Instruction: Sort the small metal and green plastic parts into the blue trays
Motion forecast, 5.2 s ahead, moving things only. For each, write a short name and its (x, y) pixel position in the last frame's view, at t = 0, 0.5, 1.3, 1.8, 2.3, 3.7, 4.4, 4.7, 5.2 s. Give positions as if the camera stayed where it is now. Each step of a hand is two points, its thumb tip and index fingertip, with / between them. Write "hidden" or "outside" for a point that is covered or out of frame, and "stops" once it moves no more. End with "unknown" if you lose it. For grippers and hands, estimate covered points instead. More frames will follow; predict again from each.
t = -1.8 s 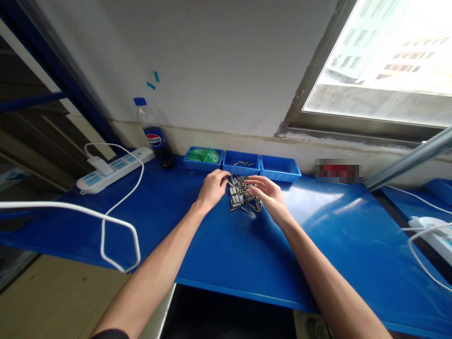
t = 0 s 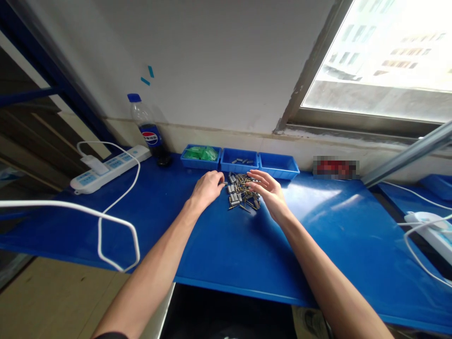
small silver metal cylinder: (225, 183) (243, 184) (251, 164) hidden hidden hidden hidden hidden hidden
small silver metal cylinder: hidden hidden hidden (230, 179) (244, 180) hidden hidden hidden hidden
small silver metal cylinder: hidden hidden hidden hidden hidden (230, 179) (246, 184) (252, 185) hidden
left hand: (224, 184)/(225, 184) (245, 184)/(239, 183) (234, 187)/(234, 185) (227, 183)/(235, 178) (246, 184)/(241, 180) (228, 184)/(232, 180) (248, 187)/(246, 180) (241, 182)/(241, 181) (234, 194)/(234, 191)
right hand: (252, 183)/(251, 172) (248, 185)/(245, 180) (252, 184)/(252, 167) (252, 182)/(251, 174) (248, 185)/(247, 178) (256, 181)/(254, 174) (249, 186)/(247, 184) (250, 186)/(249, 185) (255, 181)/(254, 167)

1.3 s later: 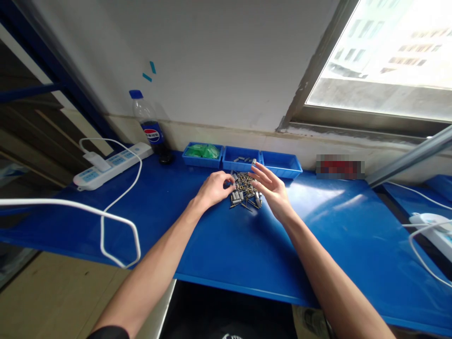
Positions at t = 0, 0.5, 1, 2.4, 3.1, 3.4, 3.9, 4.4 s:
small silver metal cylinder: hidden (232, 178) (246, 179) hidden hidden hidden hidden hidden
small silver metal cylinder: hidden hidden hidden (232, 177) (248, 182) (253, 184) hidden hidden
small silver metal cylinder: hidden hidden hidden hidden (234, 196) (234, 196) (234, 196) (233, 186)
left hand: (235, 186)/(236, 184) (229, 181)/(236, 177) (248, 182)/(242, 178) (229, 182)/(234, 178) (250, 186)/(248, 179) (243, 181)/(243, 179) (236, 193)/(235, 190) (234, 188)/(236, 186)
right hand: (253, 182)/(254, 165) (254, 181)/(253, 172) (250, 183)/(249, 177) (258, 180)/(256, 173) (251, 184)/(249, 182) (252, 184)/(251, 184) (257, 179)/(256, 166) (258, 179)/(255, 169)

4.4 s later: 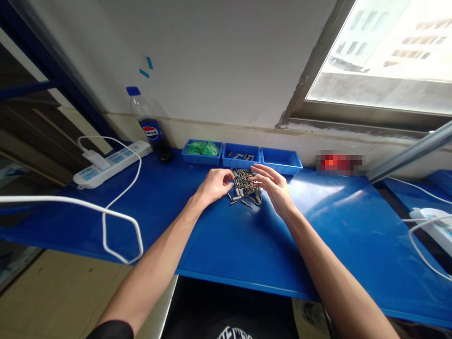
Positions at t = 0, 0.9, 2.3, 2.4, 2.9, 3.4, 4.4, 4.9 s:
small silver metal cylinder: (233, 183) (245, 178) hidden hidden hidden hidden hidden hidden
small silver metal cylinder: hidden hidden (234, 186) (237, 180) (247, 177) hidden hidden hidden
small silver metal cylinder: hidden hidden hidden hidden hidden (240, 192) (247, 179) hidden
left hand: (234, 185)/(236, 183) (247, 182)/(246, 171) (230, 187)/(237, 183) (235, 183)/(240, 179) (248, 181)/(245, 176) (236, 196)/(244, 190) (247, 182)/(247, 175) (236, 187)/(240, 181)
right hand: (258, 176)/(254, 165) (250, 183)/(247, 176) (256, 177)/(255, 168) (256, 177)/(254, 170) (254, 179)/(251, 176) (264, 173)/(265, 162) (251, 183)/(248, 178) (255, 178)/(256, 162)

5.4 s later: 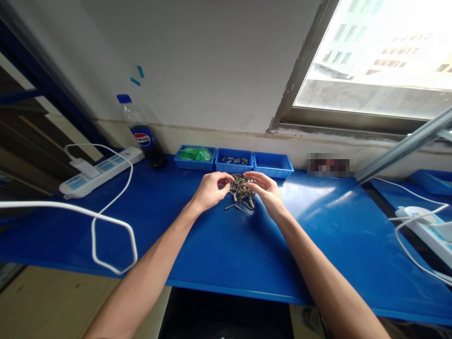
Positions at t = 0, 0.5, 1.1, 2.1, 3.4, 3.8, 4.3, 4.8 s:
small silver metal cylinder: (232, 183) (238, 182) (245, 180) hidden hidden hidden hidden hidden
thin dark metal pin: hidden hidden hidden hidden hidden (269, 197) (268, 184) hidden
left hand: (232, 185)/(236, 182) (239, 185)/(237, 179) (237, 187)/(236, 185) (232, 198)/(235, 194) (246, 189)/(244, 189) (254, 180)/(251, 177) (247, 187)/(248, 188) (254, 193)/(259, 189)
right hand: (246, 183)/(245, 174) (243, 186)/(240, 180) (245, 184)/(244, 176) (249, 181)/(247, 178) (257, 176)/(255, 173) (261, 178)/(258, 176) (269, 186)/(270, 183) (267, 197)/(269, 190)

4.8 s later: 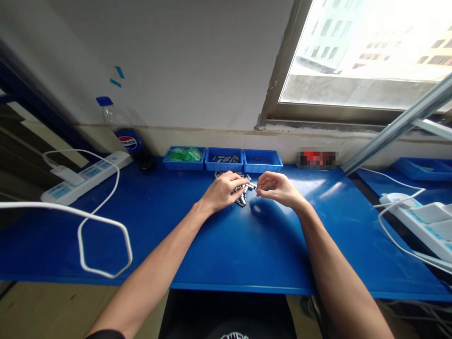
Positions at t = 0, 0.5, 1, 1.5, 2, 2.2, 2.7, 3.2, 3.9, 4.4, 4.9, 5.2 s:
thin dark metal pin: hidden hidden (244, 195) (247, 194) (250, 187) (249, 184) (249, 184) (258, 161) hidden hidden hidden hidden
left hand: (244, 189)/(249, 185) (242, 186)/(243, 186) (235, 181)/(237, 182) (233, 189)/(234, 192) (241, 190)/(246, 188) (244, 189)/(246, 185) (245, 190)/(245, 191) (235, 179)/(237, 179) (242, 187)/(247, 181) (245, 186)/(245, 180) (235, 197)/(232, 194) (225, 208)/(226, 200)
right hand: (256, 193)/(258, 186) (252, 182)/(252, 181) (248, 198)/(248, 195) (251, 199)/(249, 196) (250, 190)/(251, 188) (249, 188)/(251, 184) (250, 187)/(250, 183) (256, 176)/(259, 165) (247, 189)/(250, 180) (247, 186)/(245, 180) (243, 186)/(243, 176) (244, 186)/(243, 165)

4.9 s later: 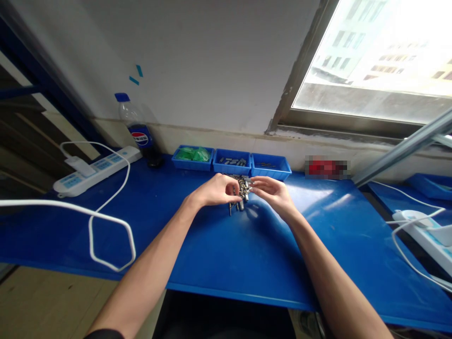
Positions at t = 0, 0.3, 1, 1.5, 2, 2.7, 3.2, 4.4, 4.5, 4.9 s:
thin dark metal pin: (230, 209) (232, 206) (244, 186) hidden hidden hidden hidden hidden hidden hidden
thin dark metal pin: hidden hidden hidden hidden (235, 198) (244, 187) (249, 189) hidden hidden hidden
left hand: (242, 201)/(239, 197) (231, 211)/(232, 203) (242, 190)/(243, 182) (237, 206)/(236, 197) (229, 205)/(235, 201) (244, 190)/(241, 181) (247, 193)/(243, 187) (247, 188)/(243, 186) (248, 188)/(243, 186) (244, 186)/(242, 185)
right hand: (252, 190)/(251, 180) (253, 190)/(252, 169) (248, 192)/(245, 185) (259, 182)/(261, 171) (259, 182)/(260, 172) (250, 191)/(247, 185) (252, 187)/(251, 187) (254, 186)/(251, 184) (251, 189)/(248, 187) (254, 185)/(253, 182)

